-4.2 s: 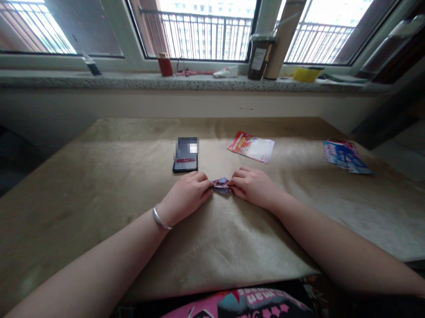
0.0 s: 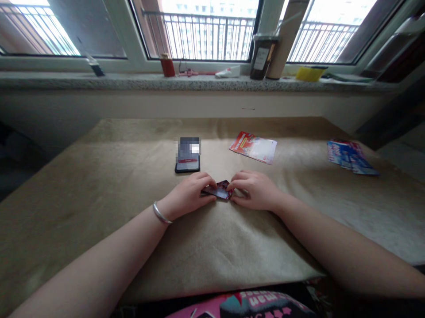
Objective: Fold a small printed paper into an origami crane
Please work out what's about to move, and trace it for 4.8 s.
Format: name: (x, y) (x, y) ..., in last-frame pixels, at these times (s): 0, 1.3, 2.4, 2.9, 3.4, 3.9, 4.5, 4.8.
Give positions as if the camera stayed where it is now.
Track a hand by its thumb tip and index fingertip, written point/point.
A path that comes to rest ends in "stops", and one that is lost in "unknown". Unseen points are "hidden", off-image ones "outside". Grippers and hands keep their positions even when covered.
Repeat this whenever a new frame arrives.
left hand: (215, 197)/(215, 191) (216, 191)/(219, 192) (210, 195)/(216, 196) (204, 193)/(206, 196) (197, 193)/(198, 198) (203, 191)/(197, 193) (213, 188)/(216, 184) (216, 194)/(223, 187)
right hand: (234, 197)/(228, 192) (228, 187)/(226, 189) (232, 192)/(229, 196) (235, 189)/(233, 192) (237, 189)/(232, 193) (234, 191)/(232, 192) (227, 195)/(229, 185) (228, 191)/(226, 190)

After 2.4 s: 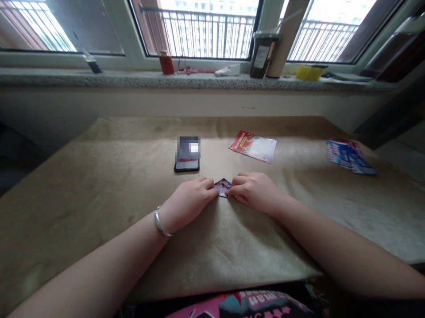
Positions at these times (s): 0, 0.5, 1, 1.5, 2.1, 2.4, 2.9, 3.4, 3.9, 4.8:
left hand: (211, 196)/(216, 196) (204, 194)/(206, 196) (197, 193)/(198, 198) (203, 191)/(197, 193) (214, 188)/(216, 185) (216, 195)/(223, 187) (218, 198)/(227, 192) (220, 196)/(225, 191) (222, 200)/(227, 191) (217, 194)/(223, 188)
right hand: (233, 193)/(229, 196) (235, 189)/(233, 192) (238, 189)/(232, 194) (234, 192)/(233, 192) (228, 196)/(229, 185) (228, 191)/(227, 190) (232, 190)/(224, 185) (231, 190)/(222, 172) (230, 181)/(223, 172) (227, 197)/(222, 187)

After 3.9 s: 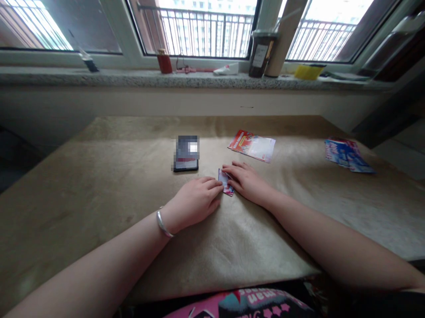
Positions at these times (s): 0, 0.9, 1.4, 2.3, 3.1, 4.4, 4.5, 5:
left hand: (220, 200)/(226, 190) (216, 194)/(221, 187) (212, 187)/(212, 187) (210, 185)/(212, 184) (210, 187)/(215, 187) (216, 197)/(225, 183) (216, 198)/(225, 182) (217, 202)/(227, 186)
right hand: (229, 181)/(222, 172) (226, 196)/(221, 187) (231, 187)/(229, 187) (233, 185)/(230, 186) (230, 184)/(229, 185) (232, 188)/(229, 188) stops

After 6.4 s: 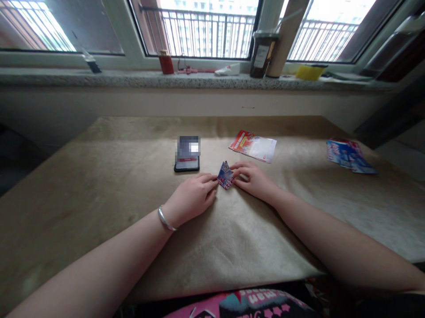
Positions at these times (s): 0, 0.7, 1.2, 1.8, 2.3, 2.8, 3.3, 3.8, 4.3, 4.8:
small folded printed origami paper: (225, 176) (225, 180) (226, 183) (226, 184) (227, 183) (226, 182) (224, 185) (223, 185) (224, 186) (227, 187)
right hand: (232, 180)/(231, 180) (234, 182)/(227, 185) (235, 183)/(227, 185) (239, 183)/(234, 186) (234, 184)/(229, 183) (232, 187)/(230, 178) (232, 187)/(227, 181) (229, 190)/(229, 185) (233, 187)/(226, 180) (234, 187)/(226, 181)

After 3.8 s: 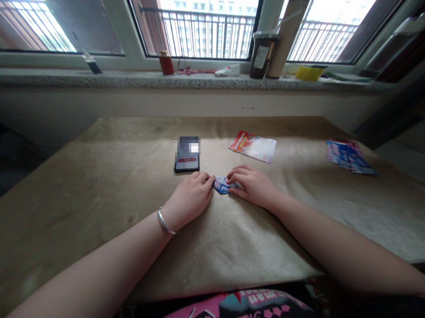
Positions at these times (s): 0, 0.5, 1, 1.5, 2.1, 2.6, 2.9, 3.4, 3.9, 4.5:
left hand: (213, 189)/(216, 179) (213, 189)/(215, 181) (215, 190)/(223, 181) (215, 189)/(223, 179) (212, 187)/(223, 188) (218, 197)/(229, 197) (222, 204)/(233, 203) (214, 192)/(221, 192) (213, 190)/(220, 187) (217, 189)/(220, 183)
right hand: (229, 191)/(229, 186) (233, 187)/(226, 181) (233, 188)/(226, 182) (234, 187)/(234, 184) (236, 188)/(233, 189) (238, 192)/(231, 195) (235, 188)/(230, 191) (234, 186)/(230, 188) (232, 186)/(230, 188) (229, 183)/(227, 176)

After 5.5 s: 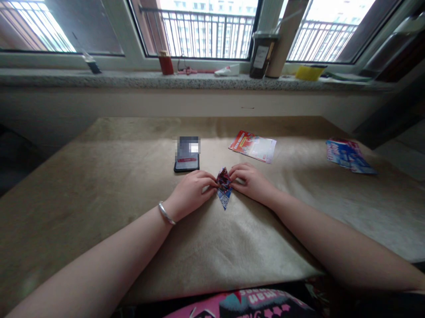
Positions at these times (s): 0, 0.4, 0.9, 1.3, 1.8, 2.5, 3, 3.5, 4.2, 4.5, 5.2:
left hand: (216, 189)/(218, 190) (216, 188)/(220, 179) (213, 186)/(222, 188) (217, 190)/(221, 189) (216, 192)/(220, 190) (213, 191)/(214, 192) (218, 195)/(226, 191) (214, 201)/(225, 186) (223, 208)/(225, 185) (219, 213)/(222, 184) (217, 211)/(222, 185)
right hand: (229, 184)/(230, 185) (228, 187)/(227, 187) (227, 188)/(220, 188) (226, 189)/(221, 188) (228, 190)/(223, 189) (233, 190)/(231, 192) (231, 186)/(224, 176) (233, 182)/(225, 173) (228, 184)/(221, 184) (233, 184)/(224, 185) (247, 182)/(241, 185)

